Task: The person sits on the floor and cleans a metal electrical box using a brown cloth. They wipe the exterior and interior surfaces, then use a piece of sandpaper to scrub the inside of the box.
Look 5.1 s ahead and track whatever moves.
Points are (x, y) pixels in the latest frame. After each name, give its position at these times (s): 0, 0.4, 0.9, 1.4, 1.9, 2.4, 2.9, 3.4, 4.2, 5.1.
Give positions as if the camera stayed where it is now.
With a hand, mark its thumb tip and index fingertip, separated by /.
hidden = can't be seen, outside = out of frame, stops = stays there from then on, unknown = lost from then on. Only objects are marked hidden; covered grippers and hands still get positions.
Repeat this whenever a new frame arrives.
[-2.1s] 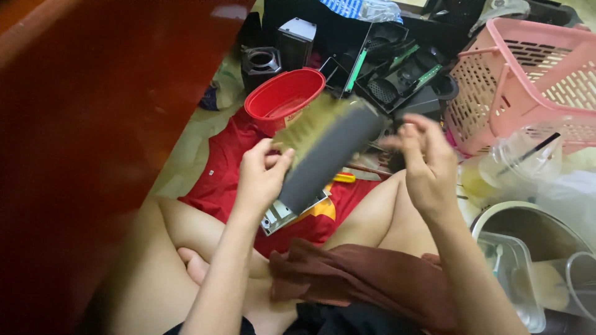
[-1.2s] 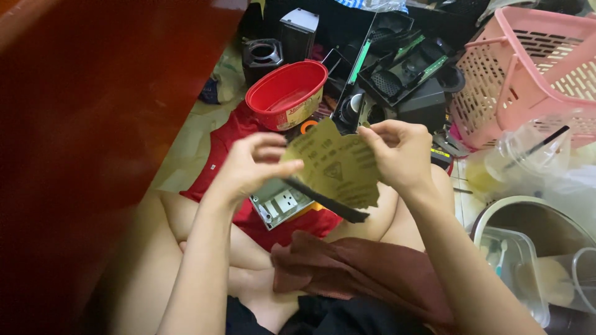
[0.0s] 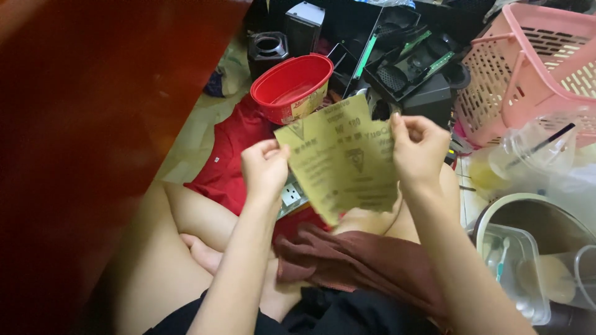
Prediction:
large sandpaper sheet: (343, 160) (330, 172) (324, 209) (311, 216) (307, 219) (298, 215) (300, 207) (302, 204) (313, 209) (314, 204)
left hand: (287, 146)/(282, 140) (313, 109)/(317, 96) (340, 162)/(338, 157) (330, 168)/(335, 169) (331, 163)/(336, 166) (328, 168)/(332, 174) (333, 166)/(335, 172) (331, 161)/(332, 171) (340, 169)/(342, 178) (337, 165)/(340, 167)
right hand: (398, 119)/(393, 121) (347, 138)/(356, 120) (349, 171)/(350, 166) (342, 184)/(340, 178) (339, 179)/(339, 170) (337, 175)/(333, 171) (346, 171)/(343, 172) (342, 170)/(341, 167) (346, 179)/(346, 175) (342, 181)/(344, 176)

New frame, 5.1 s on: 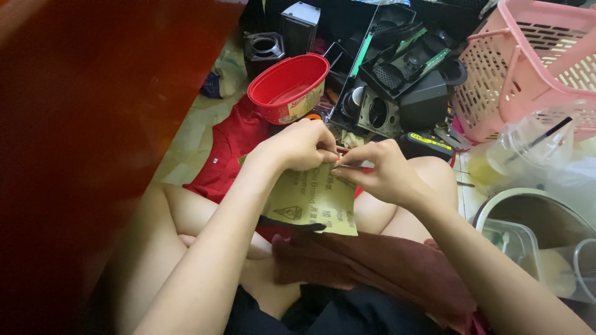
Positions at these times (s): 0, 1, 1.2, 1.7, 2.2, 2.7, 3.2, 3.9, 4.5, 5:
large sandpaper sheet: (309, 197) (305, 206) (308, 203) (342, 90) (313, 99) (278, 101) (285, 96) (334, 96) (321, 96) (315, 97)
left hand: (332, 158)/(335, 160) (334, 165)/(335, 168) (333, 168)/(335, 168) (370, 190)/(348, 183) (306, 154)/(315, 159) (301, 139)/(289, 143) (311, 131)/(293, 140) (311, 138)/(313, 150) (310, 135)/(305, 142) (309, 132)/(304, 141)
right hand: (337, 174)/(338, 168) (339, 185)/(344, 181) (338, 185)/(342, 179) (356, 128)/(369, 131) (313, 158)/(320, 157) (311, 160)/(312, 161) (306, 160)/(309, 162) (310, 170)/(314, 168) (302, 176)/(308, 170) (296, 172)/(301, 167)

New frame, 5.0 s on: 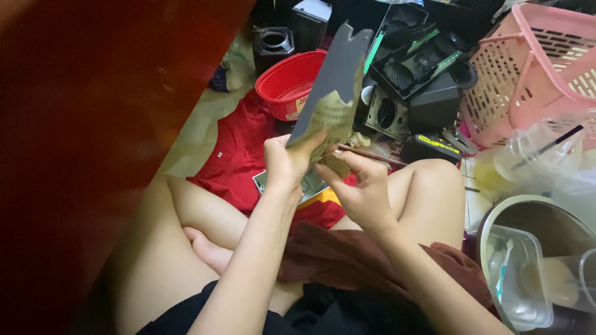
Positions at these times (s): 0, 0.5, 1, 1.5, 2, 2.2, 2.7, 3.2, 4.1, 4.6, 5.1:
large sandpaper sheet: (333, 95) (332, 103) (310, 127) (315, 129) (388, 120) (410, 64) (423, 32) (462, 21) (465, 113) stops
small sandpaper piece: hidden hidden (358, 155) (342, 162) hidden hidden hidden (476, 37) (310, 160) (281, 203) (280, 210)
left hand: (325, 130)/(319, 138) (331, 136)/(322, 142) (313, 142)/(314, 167) (266, 139)/(312, 157) (290, 136)/(322, 165) (285, 133)/(308, 159) (312, 140)/(322, 158) (307, 135)/(322, 157) (306, 155)/(316, 176) (273, 188)/(263, 212) (283, 196)/(268, 208)
right hand: (311, 169)/(317, 164) (320, 171)/(325, 168) (361, 135)/(350, 137) (347, 148)/(340, 155) (392, 123)/(392, 125) (424, 68)/(414, 73) (439, 47)/(430, 57) (483, 27)/(485, 34) (320, 151)/(321, 141) (281, 217)/(277, 201) (277, 224)/(277, 208)

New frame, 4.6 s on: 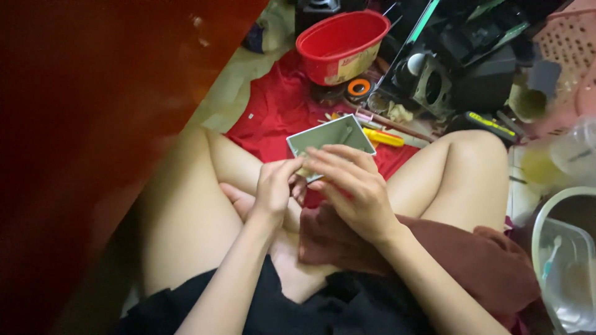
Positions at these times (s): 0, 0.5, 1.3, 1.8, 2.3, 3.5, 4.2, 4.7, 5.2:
small sandpaper piece: (307, 169) (306, 176) (323, 140) (307, 167) (308, 165) (302, 167) (308, 164) stops
gray electrical box: (331, 144) (331, 144) (311, 140) (319, 139) (320, 139) (326, 143) stops
left hand: (298, 155)/(286, 179) (309, 164)/(292, 175) (316, 188)/(273, 119) (307, 181)/(278, 125) (304, 180)/(279, 126) (306, 185)/(285, 127) (299, 185)/(285, 127) stops
right hand: (309, 181)/(306, 163) (304, 188)/(305, 171) (325, 139)/(318, 135) (311, 163)/(308, 167) (312, 162)/(309, 163) (307, 164)/(305, 167) (310, 163)/(307, 162) (313, 157)/(308, 160) (314, 157)/(308, 160)

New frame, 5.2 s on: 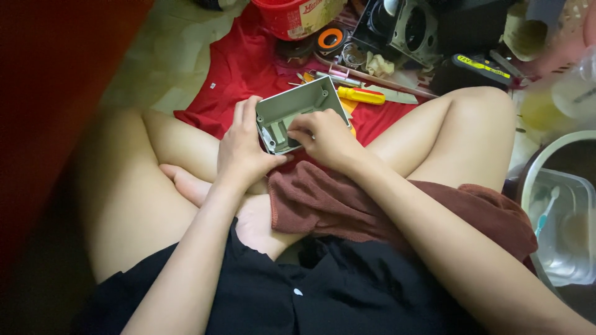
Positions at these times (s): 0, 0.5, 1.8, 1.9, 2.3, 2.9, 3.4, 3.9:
small sandpaper piece: (292, 141) (291, 142) (288, 141) (288, 142) (286, 139) (282, 134) (293, 128) (289, 133)
right hand: (296, 134)/(290, 137) (293, 136)/(290, 137) (289, 135)/(288, 137) (289, 136)/(288, 139) (287, 131)/(286, 131) (281, 127)/(284, 124) (298, 115)/(303, 118) (289, 125)/(290, 124)

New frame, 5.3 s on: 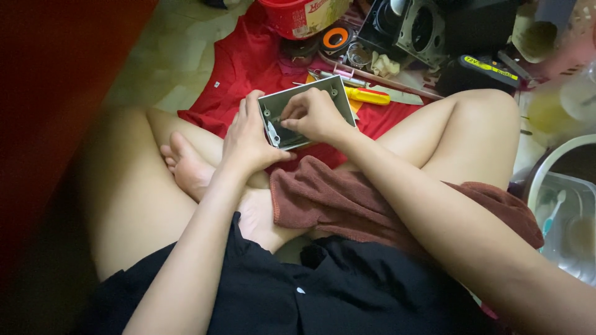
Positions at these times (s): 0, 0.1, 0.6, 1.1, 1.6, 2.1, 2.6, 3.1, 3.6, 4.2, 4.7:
right hand: (287, 128)/(282, 121) (286, 135)/(281, 128) (285, 133)/(280, 125) (282, 135)/(277, 128) (284, 132)/(279, 125) (290, 115)/(287, 109) (286, 124)/(282, 118) (284, 129)/(279, 123) (285, 123)/(281, 116) (283, 130)/(278, 123) (283, 129)/(281, 122)

